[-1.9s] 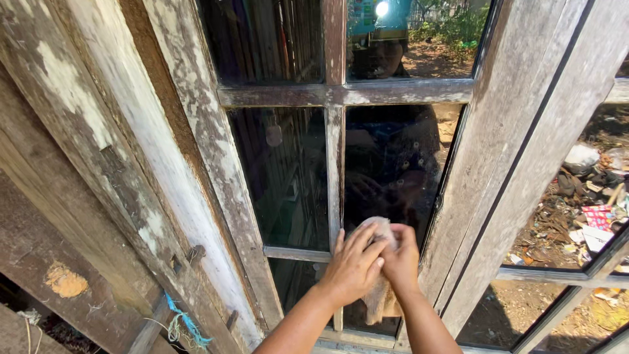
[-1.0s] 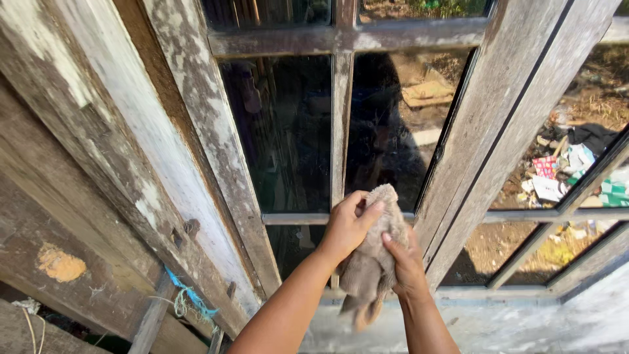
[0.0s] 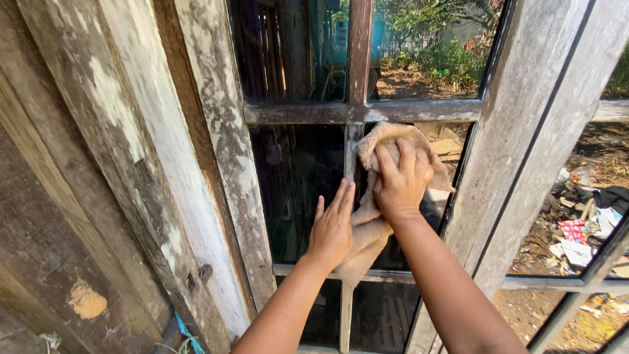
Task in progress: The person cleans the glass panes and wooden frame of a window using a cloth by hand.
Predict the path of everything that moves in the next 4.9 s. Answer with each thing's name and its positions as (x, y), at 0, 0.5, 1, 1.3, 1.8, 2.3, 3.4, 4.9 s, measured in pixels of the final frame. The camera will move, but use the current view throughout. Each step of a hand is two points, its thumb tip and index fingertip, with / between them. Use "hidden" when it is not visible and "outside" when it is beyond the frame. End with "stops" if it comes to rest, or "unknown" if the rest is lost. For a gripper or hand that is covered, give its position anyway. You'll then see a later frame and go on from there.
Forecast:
beige cloth: (388, 192) (400, 244) (402, 267) (410, 203) (395, 229) (375, 263) (420, 192) (398, 207)
right hand: (384, 178)/(380, 157) (397, 222)/(399, 213) (382, 269)/(387, 247) (392, 199)/(403, 175) (373, 224)/(379, 201) (363, 266)/(357, 251) (399, 194)/(403, 177) (381, 183)/(412, 160)

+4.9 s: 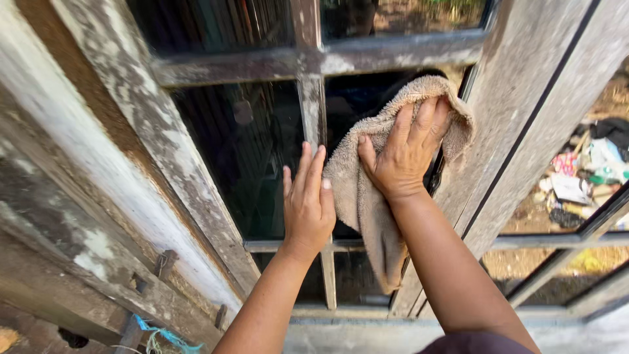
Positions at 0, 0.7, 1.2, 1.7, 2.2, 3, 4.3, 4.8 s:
beige cloth: (388, 172) (394, 163) (388, 188) (387, 218) (411, 179) (397, 193) (403, 214) (364, 235)
left hand: (324, 179)/(321, 146) (324, 180)/(322, 144) (320, 180)/(317, 143) (321, 181)/(319, 144) (320, 182)/(315, 145) stops
right hand: (368, 142)/(406, 110) (382, 129)/(414, 98) (377, 167)/(395, 140) (374, 200)/(391, 173) (395, 160)/(404, 133) (392, 155)/(385, 123) (386, 179)/(379, 152) (350, 231)/(342, 208)

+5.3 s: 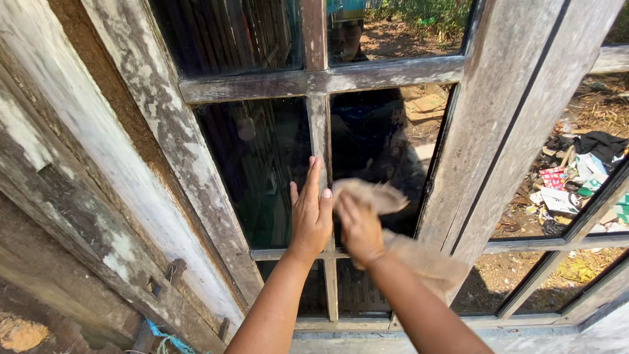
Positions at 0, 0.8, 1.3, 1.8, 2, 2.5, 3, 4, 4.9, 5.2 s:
beige cloth: (391, 231) (395, 216) (384, 265) (390, 276) (393, 272) (367, 204) (355, 265) (381, 259) (392, 199) (383, 253)
left hand: (327, 189)/(318, 157) (329, 184)/(322, 159) (334, 187)/(325, 158) (335, 188)/(324, 159) (332, 184)/(320, 155) (317, 171)/(315, 147) (342, 163)/(329, 139) (342, 164)/(330, 145) (344, 172)/(327, 149) (345, 173)/(328, 150)
right hand: (354, 220)/(345, 196) (377, 193)/(398, 170) (376, 258)/(378, 242) (383, 258)/(384, 248) (389, 238)/(394, 233) (340, 185)/(340, 163) (340, 260)/(340, 240) (389, 235)/(391, 221) (367, 171)/(394, 144) (361, 229)/(380, 203)

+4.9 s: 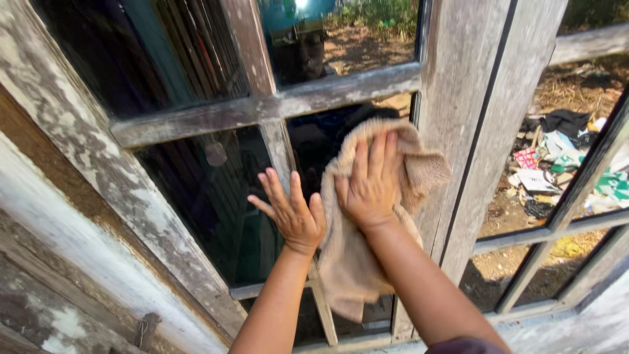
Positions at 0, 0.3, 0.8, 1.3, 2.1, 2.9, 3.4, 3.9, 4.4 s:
beige cloth: (371, 208) (373, 264) (368, 266) (350, 230) (372, 227) (361, 214) (350, 235) (366, 302) (302, 326)
left hand: (316, 190)/(293, 168) (317, 191)/(294, 170) (316, 197)/(293, 171) (320, 209)/(290, 174) (326, 214)/(295, 176) (349, 223)/(336, 177) (357, 270)/(342, 227) (355, 308)/(339, 277) (268, 263)/(270, 245)
right hand: (342, 182)/(365, 151) (346, 242)/(362, 211) (339, 239)/(356, 211) (322, 199)/(329, 166) (344, 201)/(364, 172) (328, 206)/(321, 177) (325, 238)/(323, 209) (350, 286)/(349, 267) (279, 336)/(290, 308)

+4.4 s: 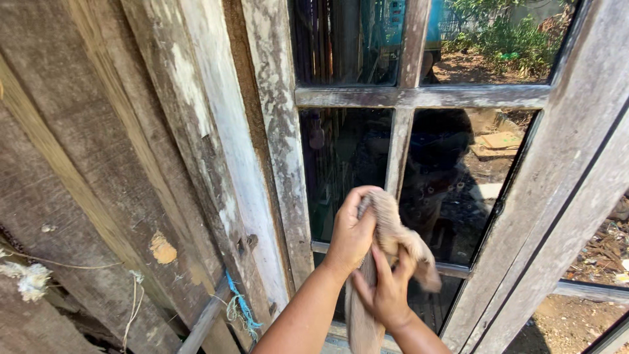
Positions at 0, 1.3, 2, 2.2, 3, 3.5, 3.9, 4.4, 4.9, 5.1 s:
beige cloth: (385, 258) (343, 217) (345, 215) (354, 171) (357, 213) (346, 163) (343, 171) (340, 173) (347, 192) (344, 202)
left hand: (377, 205)/(381, 194) (314, 163)/(296, 134) (315, 136)/(298, 107) (310, 130)/(288, 100) (305, 131)/(286, 106) (302, 132)/(287, 107) stops
right hand: (360, 265)/(381, 242) (339, 223)/(322, 208) (344, 220)/(333, 203) (349, 175)/(340, 163) (354, 210)/(358, 185) (339, 156)/(339, 130) (332, 167)/(328, 146) (327, 173)/(323, 156) (345, 191)/(343, 178) (335, 202)/(341, 193)

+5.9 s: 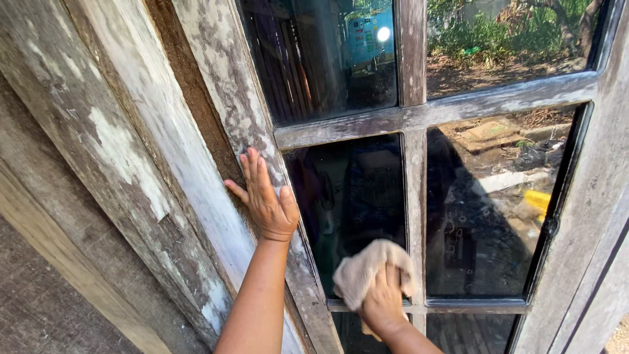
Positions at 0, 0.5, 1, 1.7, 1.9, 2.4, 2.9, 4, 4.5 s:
beige cloth: (371, 278) (349, 207) (344, 204) (342, 214) (360, 215) (345, 227) (333, 213) (352, 211) (354, 228)
right hand: (346, 278)/(363, 244) (333, 198)/(338, 177) (332, 197)/(329, 179) (320, 213)/(306, 183) (342, 217)/(330, 190) (326, 235)/(314, 203) (313, 211)/(303, 188) (338, 213)/(348, 177) (336, 227)/(350, 193)

